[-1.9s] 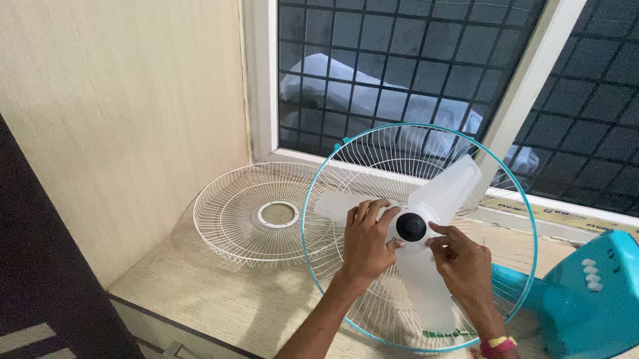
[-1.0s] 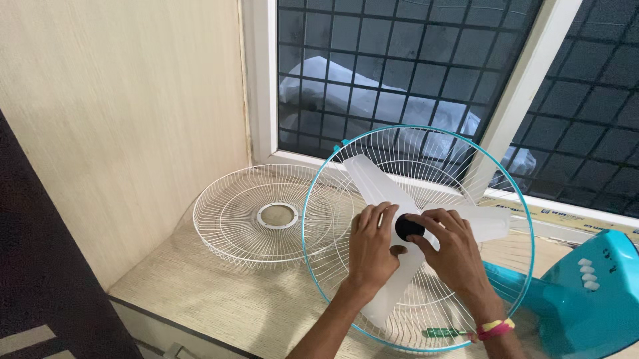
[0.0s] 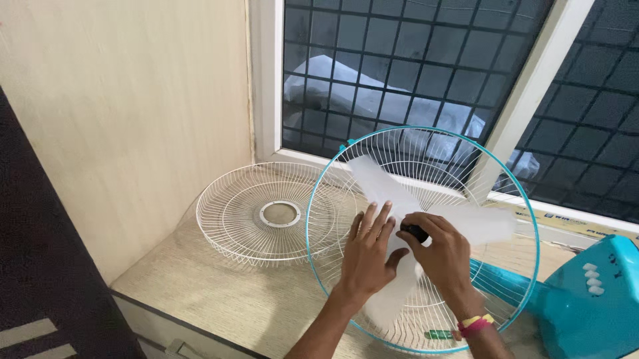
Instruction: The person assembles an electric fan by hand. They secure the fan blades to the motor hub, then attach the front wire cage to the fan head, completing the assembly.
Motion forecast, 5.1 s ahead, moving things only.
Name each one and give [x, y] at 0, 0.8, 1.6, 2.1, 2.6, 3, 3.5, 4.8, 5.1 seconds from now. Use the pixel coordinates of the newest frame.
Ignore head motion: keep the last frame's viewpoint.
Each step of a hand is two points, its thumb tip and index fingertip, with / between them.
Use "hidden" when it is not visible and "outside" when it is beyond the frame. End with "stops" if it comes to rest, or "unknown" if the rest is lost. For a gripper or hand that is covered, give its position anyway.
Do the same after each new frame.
black round blade locking cap: [413, 231] [414, 230] [414, 232] [415, 231] [415, 231] [475, 227] [456, 240] [424, 229] [413, 229]
left hand: [405, 252]/[392, 221] [395, 245]/[391, 223] [400, 251]/[400, 218] [398, 252]/[396, 214] [400, 252]/[395, 216] [406, 250]/[394, 215] [419, 238]/[414, 221] [418, 245]/[406, 226] [412, 245]/[404, 212]
right hand: [401, 233]/[407, 219] [413, 239]/[427, 221] [416, 240]/[418, 220] [407, 247]/[408, 219] [404, 237]/[419, 215] [475, 214]/[474, 210] [435, 240]/[438, 237] [415, 236]/[425, 220] [414, 239]/[412, 202]

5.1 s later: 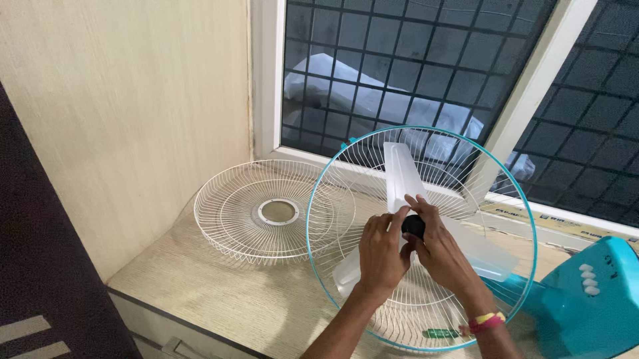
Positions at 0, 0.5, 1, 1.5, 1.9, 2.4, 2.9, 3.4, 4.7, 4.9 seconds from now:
left hand: [412, 244]/[405, 211] [413, 241]/[412, 215] [427, 241]/[418, 209] [427, 237]/[413, 219] [429, 236]/[409, 219] [430, 226]/[409, 220] [427, 227]/[418, 215] [428, 232]/[426, 224] stops
right hand: [415, 238]/[413, 201] [417, 239]/[421, 213] [421, 244]/[432, 199] [447, 246]/[448, 223] [437, 260]/[446, 243] [433, 262]/[440, 251] [438, 251]/[441, 244] [448, 229]/[447, 207] [445, 234]/[445, 215] [444, 243]/[450, 214]

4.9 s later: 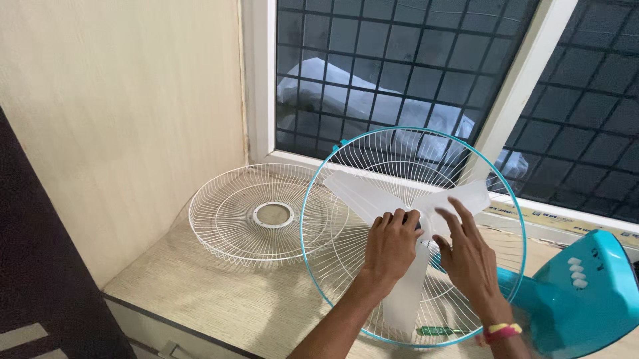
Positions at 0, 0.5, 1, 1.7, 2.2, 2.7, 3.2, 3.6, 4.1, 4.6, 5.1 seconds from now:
left hand: [422, 232]/[414, 221] [421, 232]/[413, 220] [421, 231]/[413, 221] [421, 230]/[413, 220] [423, 225]/[410, 220] [420, 221]/[402, 223] [429, 228]/[405, 218] [415, 247]/[399, 214] [412, 244]/[408, 208] [414, 234]/[413, 214] [416, 234]/[410, 219]
right hand: [436, 241]/[440, 212] [433, 242]/[442, 212] [436, 247]/[443, 247] [436, 221]/[432, 190] [431, 254]/[437, 233] [426, 248]/[429, 249] [429, 242]/[437, 226] [427, 236]/[427, 215] [425, 249]/[427, 222] [426, 249]/[424, 238] [435, 239]/[442, 217]

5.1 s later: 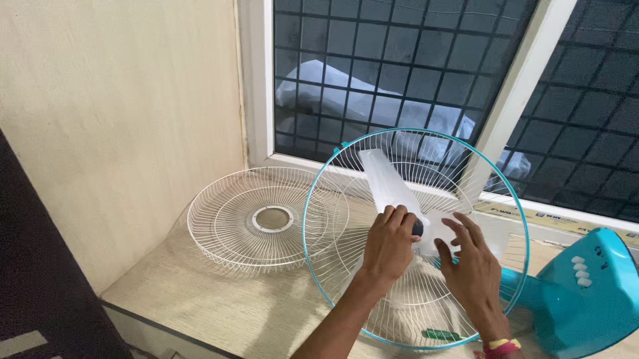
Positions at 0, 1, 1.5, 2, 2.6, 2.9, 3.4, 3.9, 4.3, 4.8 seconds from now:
right hand: [437, 243]/[445, 220] [437, 235]/[440, 236] [435, 244]/[436, 251] [434, 237]/[451, 211] [444, 236]/[449, 238] [435, 236]/[446, 219] [439, 234]/[441, 249] [437, 237]/[445, 223] [436, 234]/[439, 245] [436, 238]/[442, 229]

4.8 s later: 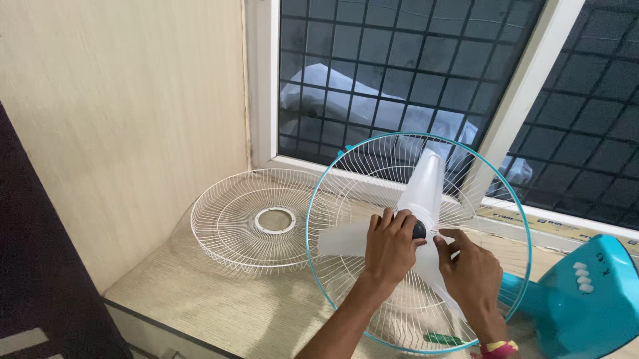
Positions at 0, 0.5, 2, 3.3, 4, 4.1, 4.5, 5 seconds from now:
left hand: [425, 243]/[413, 224] [426, 242]/[412, 218] [421, 238]/[413, 219] [420, 233]/[401, 227] [379, 233]/[380, 249] [385, 234]/[379, 243] [395, 231]/[397, 234] [400, 231]/[402, 236]
right hand: [437, 242]/[443, 234] [437, 250]/[443, 238] [442, 238]/[454, 210] [432, 261]/[441, 265] [437, 248]/[455, 238] [435, 244]/[456, 233] [425, 249]/[439, 231] [426, 242]/[412, 199]

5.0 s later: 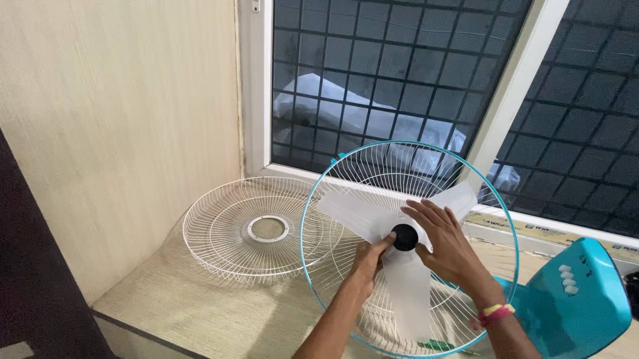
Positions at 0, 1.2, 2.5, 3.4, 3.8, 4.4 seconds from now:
left hand: [393, 236]/[396, 241] [391, 240]/[367, 223] [392, 253]/[396, 225] [391, 251]/[402, 226] [391, 252]/[400, 222] [390, 250]/[389, 216]
right hand: [419, 247]/[404, 205] [421, 253]/[422, 228] [425, 262]/[428, 237] [415, 256]/[427, 230] [414, 257]/[421, 223] [408, 252]/[406, 225]

